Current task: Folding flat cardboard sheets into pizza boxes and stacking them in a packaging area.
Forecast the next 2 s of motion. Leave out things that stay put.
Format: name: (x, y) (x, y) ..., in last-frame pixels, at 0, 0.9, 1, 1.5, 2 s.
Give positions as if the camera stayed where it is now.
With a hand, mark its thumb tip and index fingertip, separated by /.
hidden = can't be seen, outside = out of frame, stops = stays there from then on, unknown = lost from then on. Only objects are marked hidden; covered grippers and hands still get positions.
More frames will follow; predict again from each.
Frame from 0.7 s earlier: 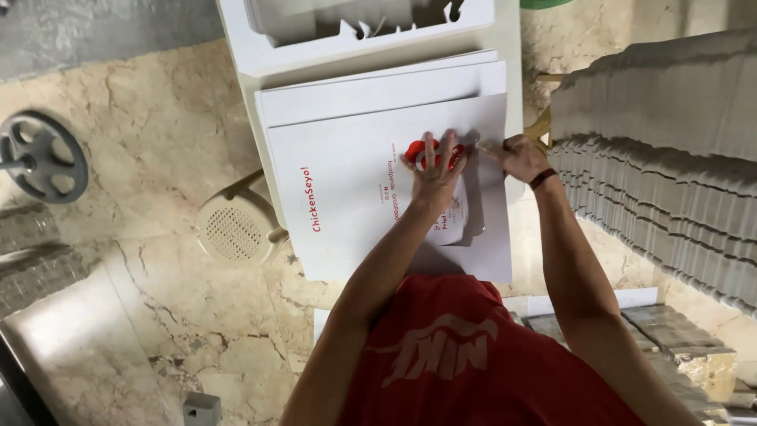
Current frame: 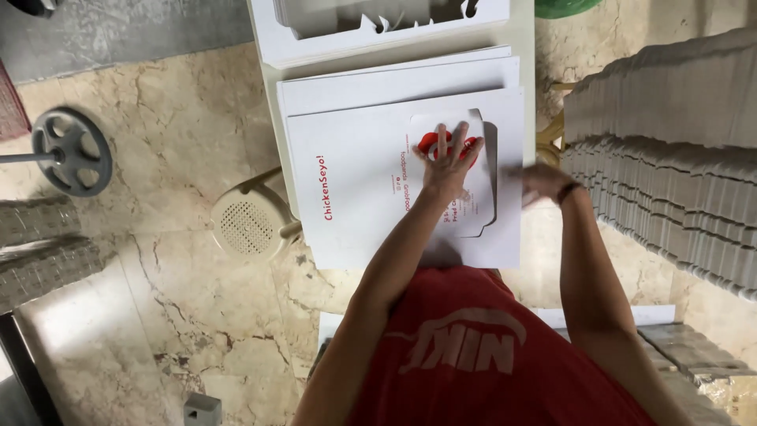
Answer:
white cardboard sheet with red ChickenSeyo print: (408, 181) (392, 180) stops
left hand: (465, 196)/(481, 142) (397, 236)/(434, 212) (392, 228)/(435, 210) (390, 220)/(435, 210) (383, 224)/(424, 210)
right hand: (504, 166)/(508, 179) (451, 249)/(463, 240) (449, 247)/(464, 237) (425, 272)/(427, 255) (429, 251)/(425, 242)

